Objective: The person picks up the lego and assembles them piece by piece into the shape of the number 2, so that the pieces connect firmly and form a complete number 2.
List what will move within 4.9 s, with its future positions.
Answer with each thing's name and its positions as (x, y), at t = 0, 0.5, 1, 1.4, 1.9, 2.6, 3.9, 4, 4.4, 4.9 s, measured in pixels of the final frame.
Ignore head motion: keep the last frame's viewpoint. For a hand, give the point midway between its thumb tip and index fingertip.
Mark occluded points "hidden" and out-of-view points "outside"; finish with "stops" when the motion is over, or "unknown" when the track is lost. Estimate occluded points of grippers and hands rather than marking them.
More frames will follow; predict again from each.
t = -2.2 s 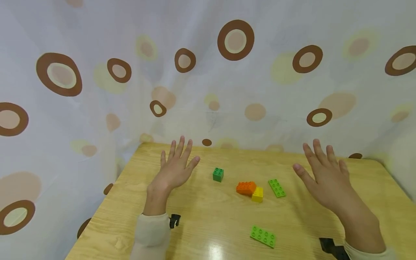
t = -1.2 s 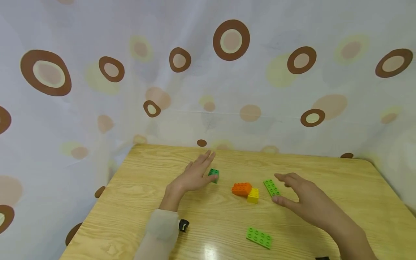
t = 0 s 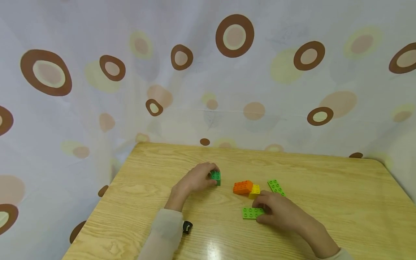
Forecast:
dark green square brick: (216, 177) (241, 197) (252, 207) (253, 208) (253, 206) (260, 208) stops
lime green flat plate: (254, 213) (255, 212) (260, 213) (260, 213) (261, 212) (262, 210) (269, 211) stops
orange rectangular brick: (243, 188) (243, 188) (243, 188) (243, 188) (243, 188) (243, 188) (255, 195) (255, 197) (258, 203) (258, 202)
left hand: (223, 175) (245, 195) (255, 205) (254, 206) (254, 207) (238, 179) (252, 193) (252, 196) (256, 201) (254, 201)
right hand: (256, 212) (258, 210) (259, 211) (259, 211) (260, 211) (259, 209) (268, 207) (272, 205) (282, 204) (284, 202)

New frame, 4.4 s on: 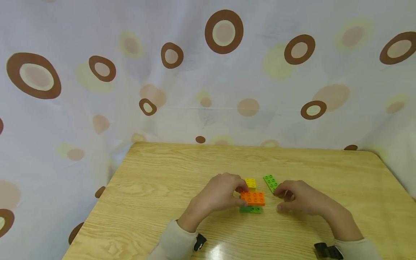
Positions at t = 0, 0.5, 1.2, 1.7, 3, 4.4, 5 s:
orange rectangular brick: (252, 199) (252, 198) (251, 199) (248, 199) (232, 193) stops
yellow square brick: (250, 184) (250, 184) (250, 184) (250, 184) (250, 185) (239, 185) (239, 185)
left hand: (250, 197) (249, 197) (249, 198) (245, 198) (227, 171) (224, 177) (224, 177)
right hand: (277, 199) (279, 197) (278, 195) (272, 181) (250, 182) (239, 181) (237, 182)

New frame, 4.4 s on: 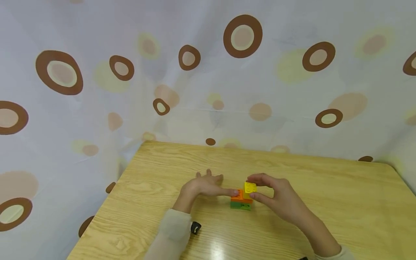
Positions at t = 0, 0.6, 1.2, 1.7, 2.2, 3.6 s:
lime green flat plate: (282, 190) (282, 190) (282, 190) (282, 190) (281, 189) (260, 178)
right hand: (251, 186) (249, 186) (258, 178) (284, 171) (281, 182) (265, 171)

